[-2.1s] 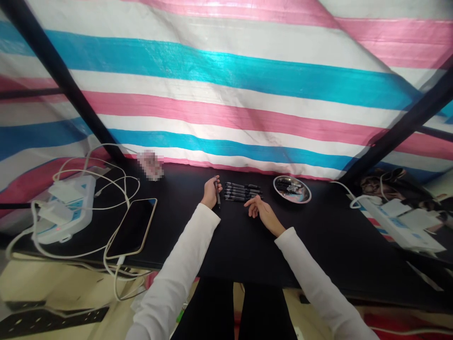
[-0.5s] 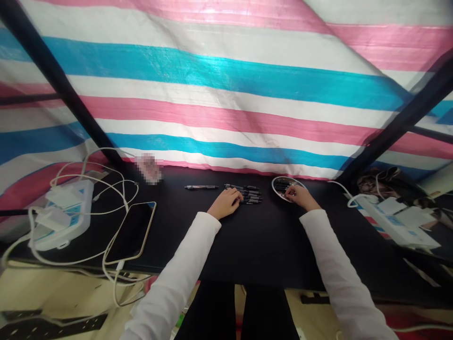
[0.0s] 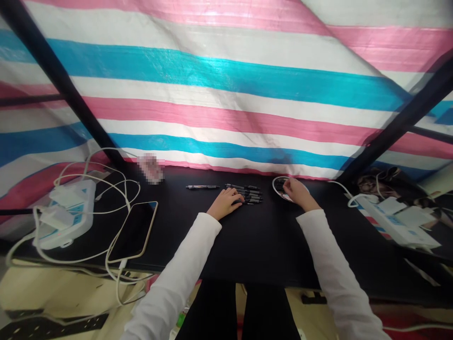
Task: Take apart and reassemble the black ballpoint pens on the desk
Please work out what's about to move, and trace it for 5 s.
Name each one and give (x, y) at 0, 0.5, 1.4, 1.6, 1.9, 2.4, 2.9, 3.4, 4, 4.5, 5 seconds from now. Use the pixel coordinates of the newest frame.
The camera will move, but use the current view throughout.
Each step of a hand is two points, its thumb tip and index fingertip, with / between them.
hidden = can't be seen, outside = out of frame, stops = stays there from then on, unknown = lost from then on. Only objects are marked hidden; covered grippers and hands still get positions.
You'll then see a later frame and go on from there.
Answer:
left hand: (242, 203)/(243, 202) (243, 204)/(242, 204) (241, 196)/(240, 196) (240, 195)/(239, 196) (242, 197)/(242, 197) (243, 200)/(244, 199) (237, 203)/(238, 200) (234, 195)/(236, 193) (238, 197)/(240, 195) (237, 194)/(238, 194) (232, 191)/(234, 190)
right hand: (284, 187)/(284, 187) (256, 195)/(255, 192) (255, 195)/(253, 194) (256, 194)/(254, 193) (254, 196)/(251, 195) (251, 200)/(247, 199) (260, 196)/(256, 196) (264, 194)/(259, 193) (258, 196)/(254, 195) (262, 192)/(259, 184) (252, 206)/(254, 202)

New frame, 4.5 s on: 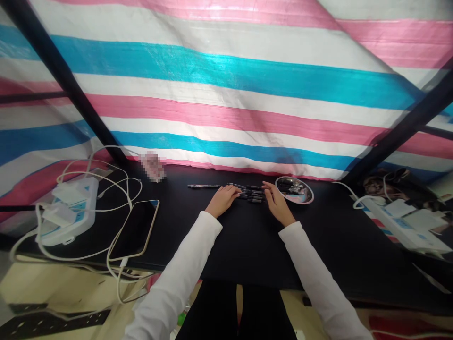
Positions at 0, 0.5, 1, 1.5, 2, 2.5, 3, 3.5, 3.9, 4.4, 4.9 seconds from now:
right hand: (265, 192)/(262, 183) (254, 206)/(256, 202) (257, 203)/(256, 201) (266, 193)/(265, 191) (257, 198)/(255, 196) (255, 198)/(253, 197) (253, 200)/(254, 196) (254, 200)/(254, 197) stops

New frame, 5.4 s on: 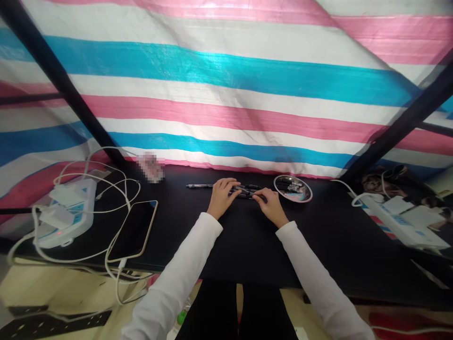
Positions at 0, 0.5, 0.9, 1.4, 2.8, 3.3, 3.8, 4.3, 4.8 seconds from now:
black ballpoint pen: (243, 193) (236, 196) (226, 204) (228, 207) (199, 194) (201, 187) (208, 184) stops
left hand: (240, 190)/(239, 184) (225, 179)/(228, 178) (220, 181)/(222, 186) (222, 184)/(221, 188) (187, 187)/(187, 187) (203, 190)/(186, 182) (210, 185)/(217, 178) (209, 185)/(211, 181) (220, 187)/(227, 183)
right hand: (254, 196)/(254, 197) (249, 196)/(242, 203) (251, 194)/(242, 203) (251, 195)/(242, 203) (251, 195)/(242, 204) (250, 195)/(242, 205) (250, 195)/(242, 205) (283, 190)/(277, 189) (285, 195)/(286, 195)

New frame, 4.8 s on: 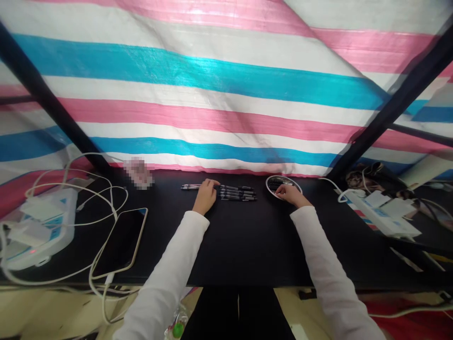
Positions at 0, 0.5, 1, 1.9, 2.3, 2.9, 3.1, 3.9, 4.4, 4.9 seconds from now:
left hand: (213, 190)/(220, 186) (234, 201)/(237, 201) (235, 201)/(233, 202) (234, 198)/(233, 199) (235, 200)/(236, 200) (238, 202)/(239, 201) (237, 201)/(239, 200) (231, 204)/(232, 202) (228, 196)/(227, 196) (234, 201)/(236, 200)
right hand: (277, 195)/(277, 195) (279, 187)/(279, 186) (250, 197)/(249, 195) (249, 201)/(247, 200) (247, 203)/(246, 202) (243, 204)/(239, 203) (243, 204)/(238, 203) (255, 196)/(250, 196) (257, 195)/(251, 195) (246, 200)/(242, 199)

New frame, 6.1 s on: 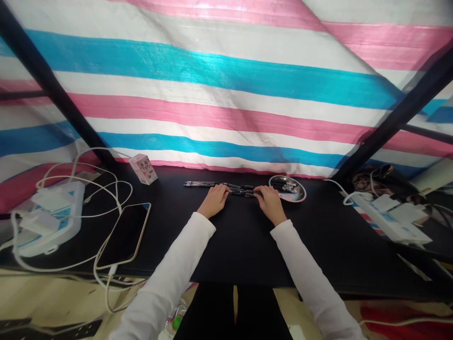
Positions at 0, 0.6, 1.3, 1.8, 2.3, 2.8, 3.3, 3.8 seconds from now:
left hand: (228, 192)/(230, 193) (230, 194)/(232, 196) (235, 199)/(238, 199) stops
right hand: (255, 194)/(254, 193) (251, 197)/(249, 195) (246, 200)/(244, 198) (245, 201)/(243, 198) (246, 198)/(243, 195) (247, 197)/(247, 203) (247, 198)/(247, 202) (246, 202)/(247, 201)

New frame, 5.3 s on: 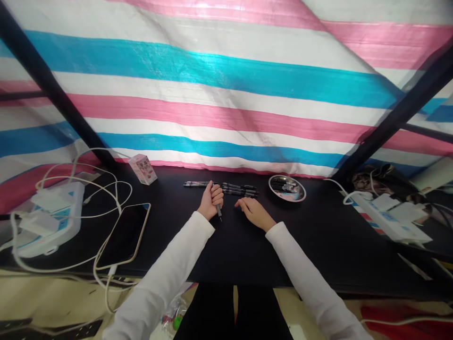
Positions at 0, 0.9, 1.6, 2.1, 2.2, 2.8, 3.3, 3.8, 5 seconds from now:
black ballpoint pen: (217, 204) (218, 206) (219, 206) (213, 198) (208, 196) (200, 191) (200, 191) (201, 189) (201, 187)
left hand: (214, 181)/(212, 192) (214, 185)/(213, 191) (214, 185)/(213, 191) (208, 185)/(205, 185) (203, 186)/(199, 184) (197, 186)/(185, 180) (197, 192)/(199, 186) (205, 190)/(205, 186) (235, 201)/(233, 200)
right hand: (240, 201)/(236, 208) (239, 202)/(237, 210) (239, 202)/(237, 210) (239, 202)/(237, 210) (239, 202)/(237, 210) (240, 202)/(238, 210) (258, 194)/(252, 192) (282, 195)/(281, 195) (254, 192)/(249, 190)

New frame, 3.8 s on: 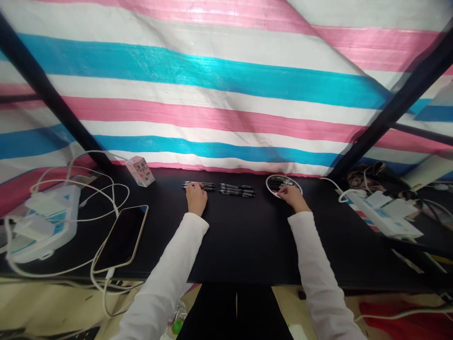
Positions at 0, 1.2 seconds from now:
left hand: (203, 191)/(203, 187) (233, 201)/(231, 201)
right hand: (280, 195)/(279, 195) (252, 192)/(247, 190)

